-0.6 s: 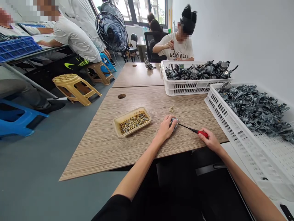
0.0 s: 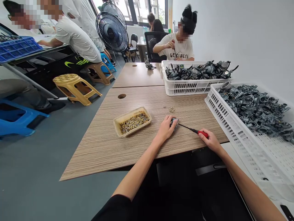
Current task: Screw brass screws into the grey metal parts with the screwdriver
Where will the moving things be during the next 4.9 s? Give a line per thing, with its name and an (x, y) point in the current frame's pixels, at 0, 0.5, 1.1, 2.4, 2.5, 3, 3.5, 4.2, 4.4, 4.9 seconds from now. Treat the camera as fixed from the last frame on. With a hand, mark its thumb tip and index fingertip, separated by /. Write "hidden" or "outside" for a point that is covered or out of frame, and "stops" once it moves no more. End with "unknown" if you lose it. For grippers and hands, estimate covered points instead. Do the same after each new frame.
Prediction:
red-handled screwdriver: (194, 130) (194, 130) (194, 130) (194, 130) (194, 130) (195, 129) (197, 126) (188, 124) (190, 123) (190, 123)
right hand: (199, 133)/(201, 137) (199, 133)/(200, 137) (198, 133)/(200, 137) (198, 133)/(200, 137) (198, 133)/(200, 137) (200, 132)/(201, 137) (200, 129)/(198, 132) (190, 130)/(190, 127) (180, 130)/(179, 130) (176, 128)/(176, 131)

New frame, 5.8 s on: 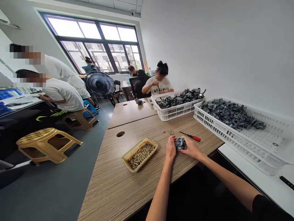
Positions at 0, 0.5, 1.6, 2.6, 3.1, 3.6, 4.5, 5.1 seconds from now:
grey metal part: (180, 143) (258, 121) outside outside stops
left hand: (170, 136)/(176, 137) (180, 139)/(181, 142) stops
right hand: (179, 150)/(179, 138) (250, 125)/(261, 119) unknown

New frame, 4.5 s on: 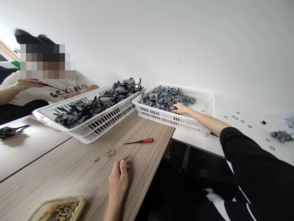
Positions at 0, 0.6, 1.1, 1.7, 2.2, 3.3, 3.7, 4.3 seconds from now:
grey metal part: hidden hidden (180, 106) (168, 93) (129, 147) (129, 156) (128, 156) (127, 158)
left hand: (123, 159)/(128, 159) (123, 159)/(128, 158) (123, 159)/(129, 158) (124, 159)/(130, 159) (131, 159)/(117, 155) (135, 164)/(122, 153) (132, 164)/(120, 153) (111, 156)/(116, 149)
right hand: (174, 111)/(173, 109) (178, 110)/(176, 109) (179, 109)/(179, 107) (167, 97)/(167, 96) (127, 143)/(126, 141) (142, 160)/(132, 160) (153, 136)/(151, 132) (153, 136)/(152, 134)

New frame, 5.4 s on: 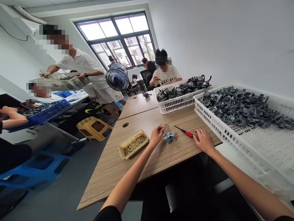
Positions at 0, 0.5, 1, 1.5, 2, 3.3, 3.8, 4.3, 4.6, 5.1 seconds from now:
red-handled screwdriver: (184, 131) (184, 131) (184, 131) (184, 131) (184, 131) (184, 130) (185, 132) (181, 134) (179, 135) (181, 137)
grey metal part: (170, 137) (170, 137) (170, 136) (171, 135) (173, 135) (172, 134) (172, 134) (172, 135) (170, 133) (166, 132)
small brass screw: (164, 128) (169, 131) hidden hidden hidden hidden hidden hidden hidden hidden
left hand: (164, 128)/(165, 129) (169, 130)/(170, 132) (172, 136)/(170, 133) (175, 138)/(173, 130) (176, 139)/(175, 130) (175, 136)/(173, 132) (174, 136)/(172, 132) (175, 137)/(172, 132) (172, 135)/(168, 132) (169, 134)/(163, 130)
right hand: (194, 135)/(194, 132) (194, 135)/(194, 132) (195, 135)/(194, 132) (194, 135)/(194, 132) (192, 136)/(192, 130) (190, 131)/(190, 131) (189, 133)/(188, 132) (186, 134)/(186, 134) (184, 136)/(184, 136) (184, 140)/(185, 138)

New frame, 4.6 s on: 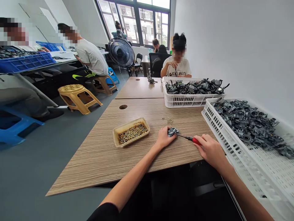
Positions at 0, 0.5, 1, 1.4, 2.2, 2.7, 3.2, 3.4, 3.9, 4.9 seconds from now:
left hand: (175, 134)/(172, 131) (172, 132)/(167, 127) (171, 132)/(166, 128) (171, 133)/(167, 128) (170, 133)/(166, 126) (169, 133)/(168, 125) stops
right hand: (195, 142)/(194, 141) (190, 144)/(190, 142) (193, 141)/(193, 143) stops

